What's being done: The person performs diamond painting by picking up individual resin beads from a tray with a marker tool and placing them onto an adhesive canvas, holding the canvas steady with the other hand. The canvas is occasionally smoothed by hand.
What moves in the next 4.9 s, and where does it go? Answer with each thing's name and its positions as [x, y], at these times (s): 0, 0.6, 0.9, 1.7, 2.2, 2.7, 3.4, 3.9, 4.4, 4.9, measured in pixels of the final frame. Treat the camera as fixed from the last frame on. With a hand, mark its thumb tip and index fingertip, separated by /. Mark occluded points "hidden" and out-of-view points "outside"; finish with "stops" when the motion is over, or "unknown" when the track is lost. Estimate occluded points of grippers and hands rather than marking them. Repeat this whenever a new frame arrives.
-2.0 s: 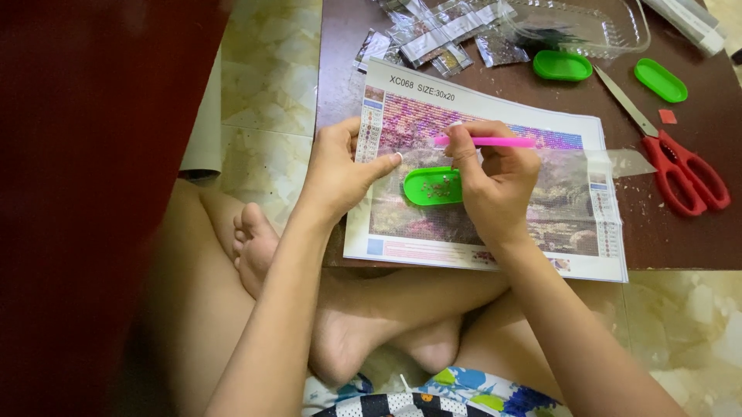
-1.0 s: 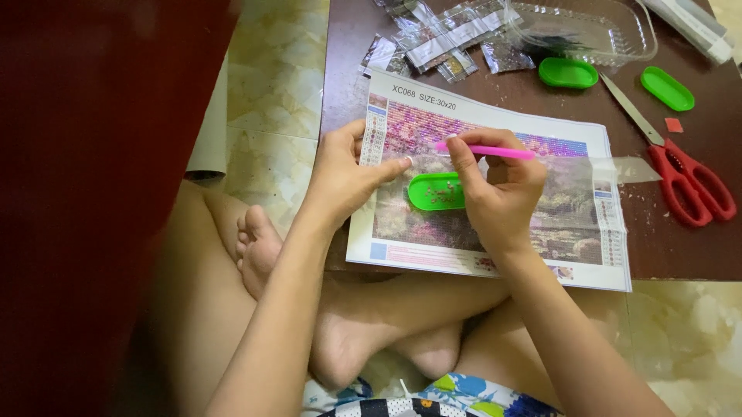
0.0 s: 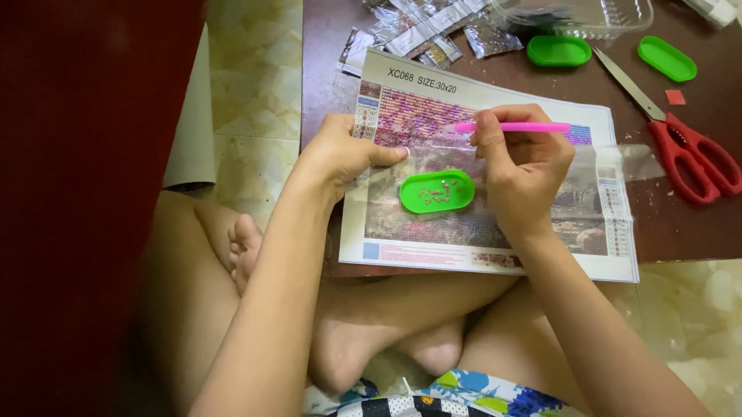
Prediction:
pink diamond painting pen: [508, 127] [482, 139] [477, 138] [476, 136] [505, 126] [476, 140] [469, 140] stops
right hand: [483, 109]/[480, 123] [450, 128]/[448, 134] [447, 129]/[448, 133] [445, 129]/[445, 134] [477, 115]/[476, 119] [443, 131]/[440, 134] [438, 134]/[435, 137] stops

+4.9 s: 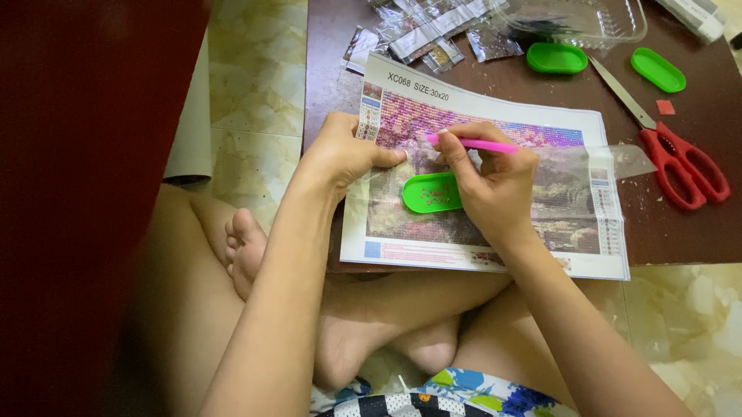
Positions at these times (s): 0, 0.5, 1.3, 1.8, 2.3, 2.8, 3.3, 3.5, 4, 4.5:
pink diamond painting pen: [471, 144] [500, 137] [511, 190] [506, 191] [504, 117] [482, 120] stops
right hand: [443, 135]/[439, 140] [471, 121]/[466, 122] [479, 177]/[474, 192] [473, 179]/[471, 194] [471, 104]/[467, 121] [453, 109]/[451, 126] [446, 112]/[447, 128] stops

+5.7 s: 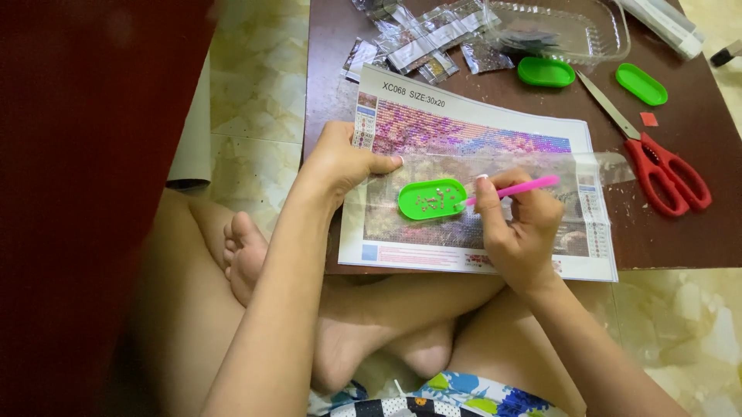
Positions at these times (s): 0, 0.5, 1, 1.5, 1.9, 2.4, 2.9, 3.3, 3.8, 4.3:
pink diamond painting pen: [508, 191] [508, 139] [474, 127] [471, 127] [473, 126] [487, 126] [520, 181] [513, 180] [481, 129] [467, 134]
right hand: [486, 177]/[478, 193] [477, 125]/[471, 140] [445, 118]/[442, 134] [441, 118]/[441, 136] [443, 117]/[442, 134] [457, 111]/[450, 128] [496, 167]/[489, 182] [489, 164]/[483, 181] [448, 120]/[446, 134] [437, 129]/[435, 142]

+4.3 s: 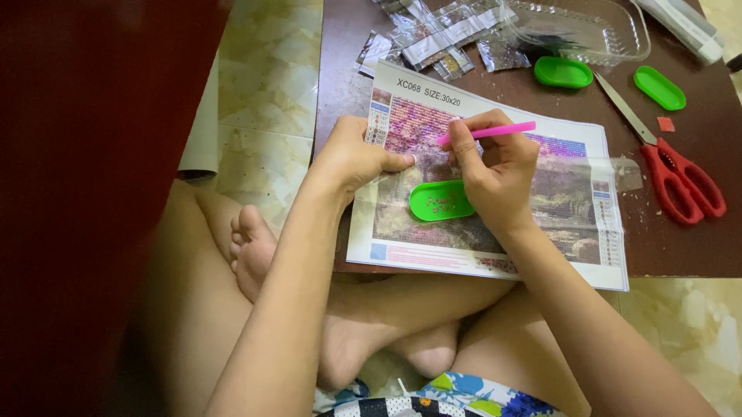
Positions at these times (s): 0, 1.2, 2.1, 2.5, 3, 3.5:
pink diamond painting pen: [486, 133] [481, 134] [505, 198] [500, 198] [510, 140] [480, 137]
right hand: [455, 126]/[452, 139] [448, 124]/[447, 137] [475, 187]/[469, 199] [471, 187]/[466, 201] [477, 128]/[472, 141] [451, 130]/[449, 142]

